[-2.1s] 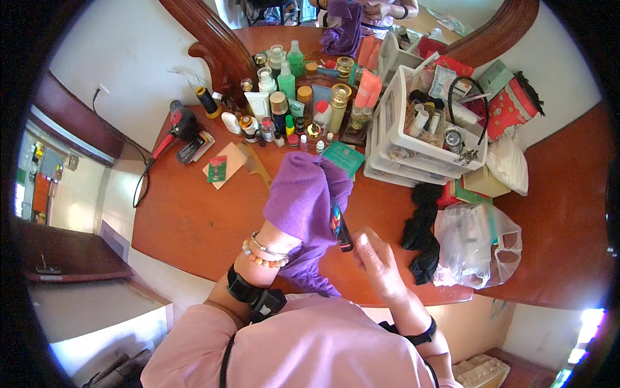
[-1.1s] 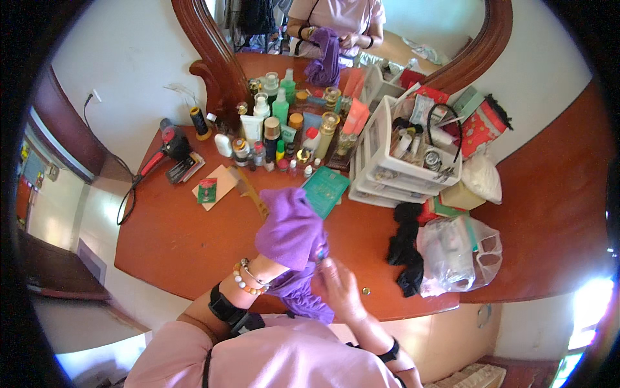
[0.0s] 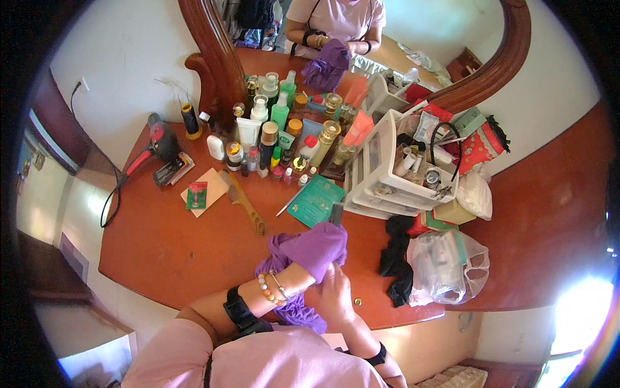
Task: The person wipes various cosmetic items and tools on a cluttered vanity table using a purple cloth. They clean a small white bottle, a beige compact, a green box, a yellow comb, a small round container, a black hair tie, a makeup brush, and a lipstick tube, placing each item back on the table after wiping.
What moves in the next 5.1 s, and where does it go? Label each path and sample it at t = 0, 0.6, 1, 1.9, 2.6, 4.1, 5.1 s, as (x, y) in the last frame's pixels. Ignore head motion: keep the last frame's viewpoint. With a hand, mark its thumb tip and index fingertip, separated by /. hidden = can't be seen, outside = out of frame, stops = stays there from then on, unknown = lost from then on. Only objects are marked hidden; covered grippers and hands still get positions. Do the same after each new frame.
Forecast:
purple cloth: (303, 260) (299, 270) (292, 269) (302, 244) (305, 240) (299, 261) (286, 263)
black comb with colorful pattern: (335, 219) (340, 255) (325, 261) hidden (317, 264) (346, 230) (416, 115)
left hand: (341, 244)/(342, 248) (329, 274)/(324, 273) (323, 269)/(319, 267) (328, 246)/(329, 233) (319, 213)/(325, 224) (321, 260)/(326, 253) (288, 237)/(293, 249)
right hand: (318, 267)/(318, 265) (358, 233)/(352, 239) (355, 239)/(349, 251) (315, 268)/(314, 263) (330, 261)/(307, 271) (336, 228)/(347, 215) (422, 105)/(436, 104)

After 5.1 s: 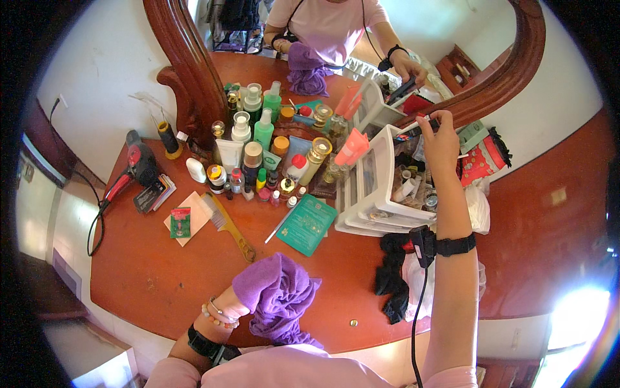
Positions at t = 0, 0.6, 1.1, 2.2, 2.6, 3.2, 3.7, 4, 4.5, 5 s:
purple cloth: (277, 296) (278, 295) (278, 296) (281, 298) (288, 302) (294, 315) (303, 323) (318, 328) (313, 315) (271, 303)
black comb with colorful pattern: (415, 132) (403, 141) stops
slim white stick tool: (411, 126) (411, 126) (406, 119) (431, 109) (320, 269) (354, 311) (370, 327) (368, 321) (313, 292) (294, 319)
left hand: (277, 270)/(284, 280) (279, 272)/(288, 280) (278, 272)/(283, 285) (283, 279)/(284, 290) (304, 303)/(310, 292) (300, 303)/(307, 292) (323, 321)/(323, 311) (345, 322)/(342, 318) (323, 308)/(319, 279) (295, 304)/(301, 289)
right hand: (421, 117)/(435, 115) (423, 117)/(432, 118) (412, 113)/(419, 111) (450, 85)/(452, 80) (309, 278)/(310, 268) (368, 284)/(362, 283) (381, 303)/(376, 298) (369, 322)/(360, 308) (312, 334)/(304, 333) (302, 320)/(295, 330)

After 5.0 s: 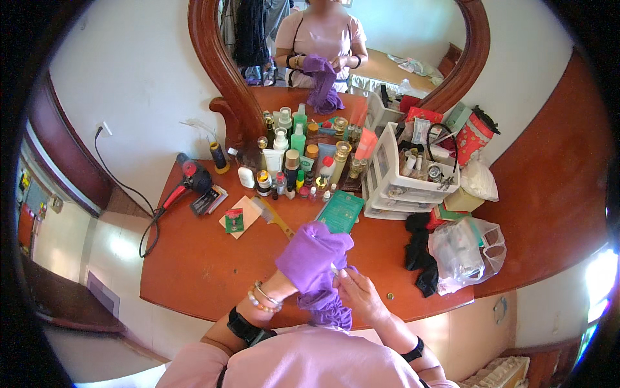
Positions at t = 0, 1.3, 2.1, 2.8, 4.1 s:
purple cloth: (316, 262) (330, 269) (323, 272) (315, 253) (304, 266)
slim white stick tool: (335, 269) (330, 234) (349, 239) (327, 224) (410, 114)
left hand: (335, 261)/(339, 247) (345, 272)/(346, 255) (340, 264)/(338, 252) (332, 242)/(326, 238) (305, 258)/(305, 242)
right hand: (342, 273)/(336, 286) (339, 266)/(333, 279) (362, 221)/(365, 232) (327, 272)/(326, 272) (403, 119)/(406, 115)

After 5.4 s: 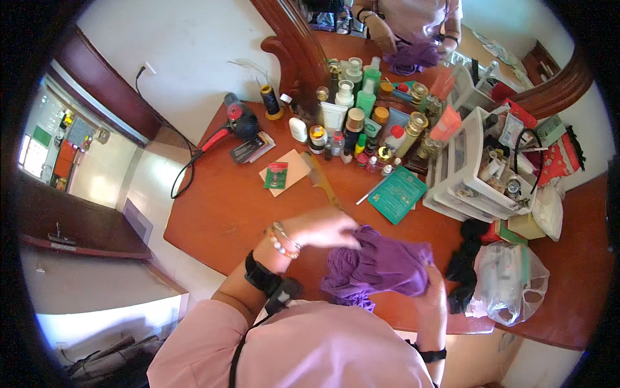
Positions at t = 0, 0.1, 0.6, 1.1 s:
purple cloth: (378, 266) (380, 264) (355, 267) (338, 261)
left hand: (351, 247)/(352, 236) (324, 200)/(320, 183) (290, 182)/(274, 161) (234, 144)/(227, 136)
right hand: (426, 262)/(416, 254) (432, 262)/(422, 253) (371, 271)/(374, 256) (341, 263)/(341, 250)

